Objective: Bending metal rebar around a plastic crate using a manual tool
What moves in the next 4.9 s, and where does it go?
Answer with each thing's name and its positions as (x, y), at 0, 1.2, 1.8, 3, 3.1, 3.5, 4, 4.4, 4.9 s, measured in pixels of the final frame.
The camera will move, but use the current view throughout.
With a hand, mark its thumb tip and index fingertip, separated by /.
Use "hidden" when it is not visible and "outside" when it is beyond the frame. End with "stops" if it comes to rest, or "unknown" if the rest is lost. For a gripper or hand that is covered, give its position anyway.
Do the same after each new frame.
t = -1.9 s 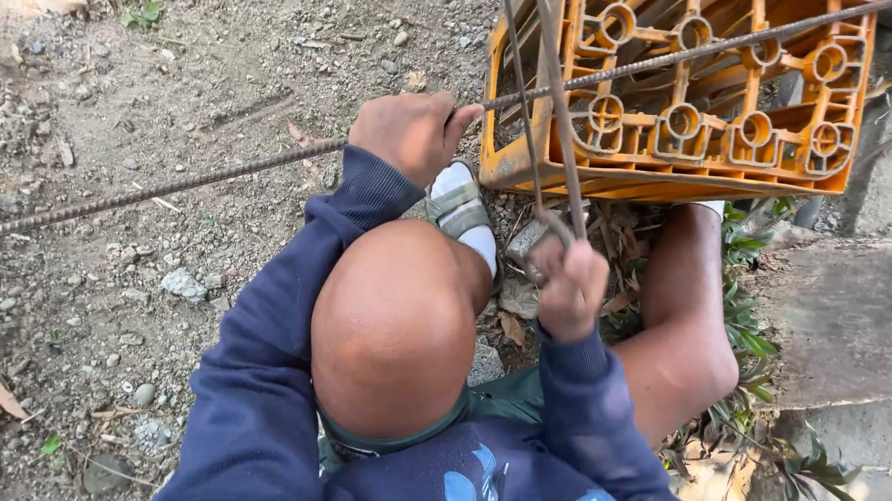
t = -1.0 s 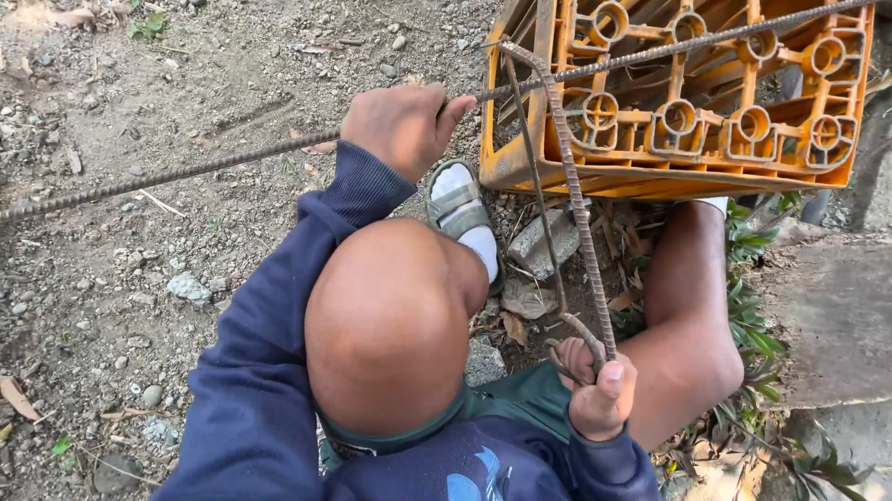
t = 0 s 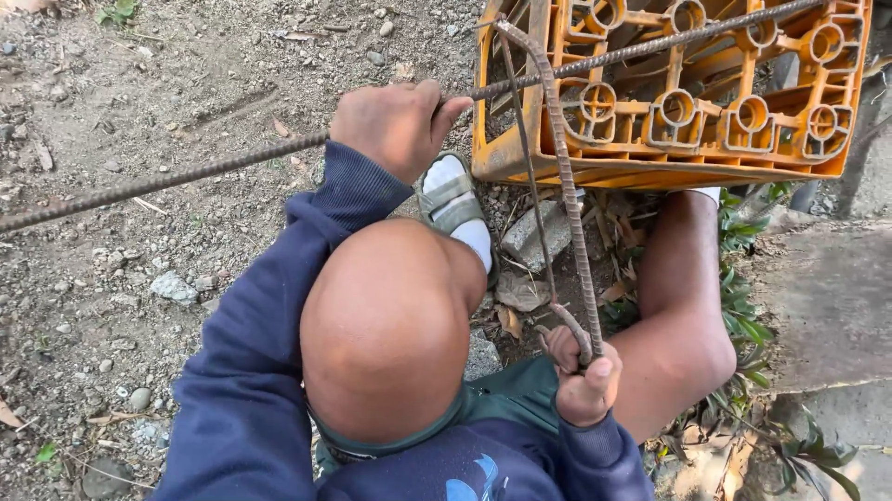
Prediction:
hacksaw with bent rebar frame: (567, 188) (542, 59) (550, 67) (542, 78) (548, 101) (573, 158) (579, 164) (563, 66) (588, 180)
left hand: (467, 95)/(416, 121) (462, 108)/(419, 127) (464, 103)/(419, 131) (463, 101)/(424, 124) (463, 98)/(447, 110) (470, 95)/(444, 118) stops
right hand: (604, 362)/(571, 372) (582, 210)/(543, 255) (584, 219)/(547, 262) (583, 221)/(550, 249) (577, 249)/(548, 274) (583, 337)/(573, 353) (595, 345)/(585, 363) (597, 214)/(546, 230) (613, 346)/(591, 367)

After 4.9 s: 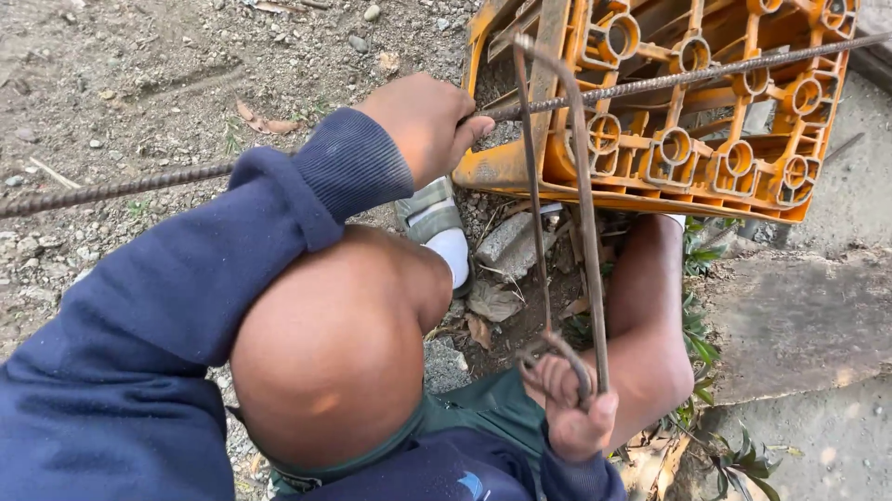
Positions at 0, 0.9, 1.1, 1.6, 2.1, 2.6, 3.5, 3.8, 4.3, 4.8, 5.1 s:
hacksaw with bent rebar frame: (587, 216) (574, 157) (568, 114) (579, 190) (568, 231) (570, 128) (564, 140) (561, 153) (568, 119) (567, 114) (564, 207)
left hand: (483, 122)/(451, 138) (485, 125)/(452, 137) (479, 129)/(446, 144) (487, 127)/(452, 142) (477, 127)/(447, 141) (474, 120)/(439, 137) (481, 128)/(446, 149) (476, 130)/(447, 146) (480, 127)/(445, 144) (479, 122)/(436, 124) (478, 119)/(440, 128)
right hand: (603, 389)/(576, 405) (578, 331)/(543, 281) (583, 267)/(547, 289) (598, 374)/(564, 390) (575, 398)/(556, 413) (576, 303)/(553, 317) (571, 298)/(527, 287) (575, 323)/(549, 349) (575, 282)/(552, 315) (588, 266)/(550, 297) (576, 390)/(530, 399)

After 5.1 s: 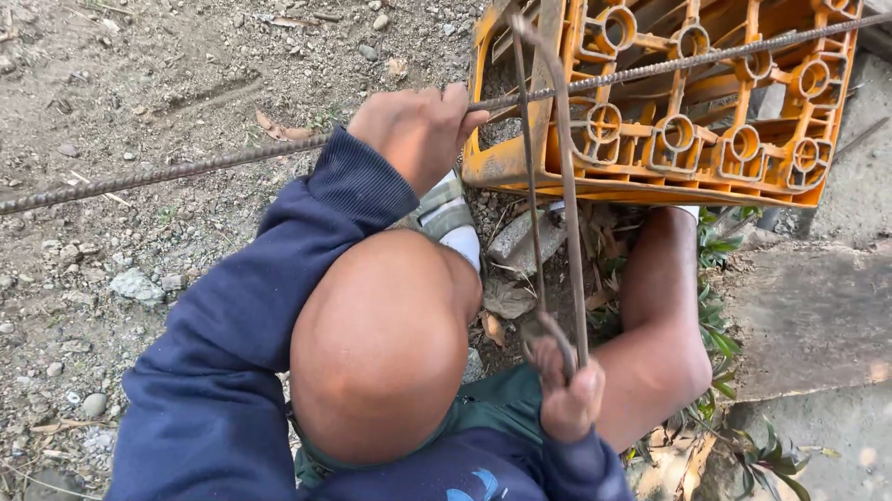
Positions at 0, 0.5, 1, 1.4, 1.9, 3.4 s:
hacksaw with bent rebar frame: (569, 188) (577, 108) (586, 157) (602, 121) (585, 196) (575, 180)
right hand: (586, 367)/(541, 379) (601, 243)/(558, 277) (597, 310)/(571, 338) (655, 203)/(600, 251) (601, 369)/(576, 391) (578, 354)/(553, 374)

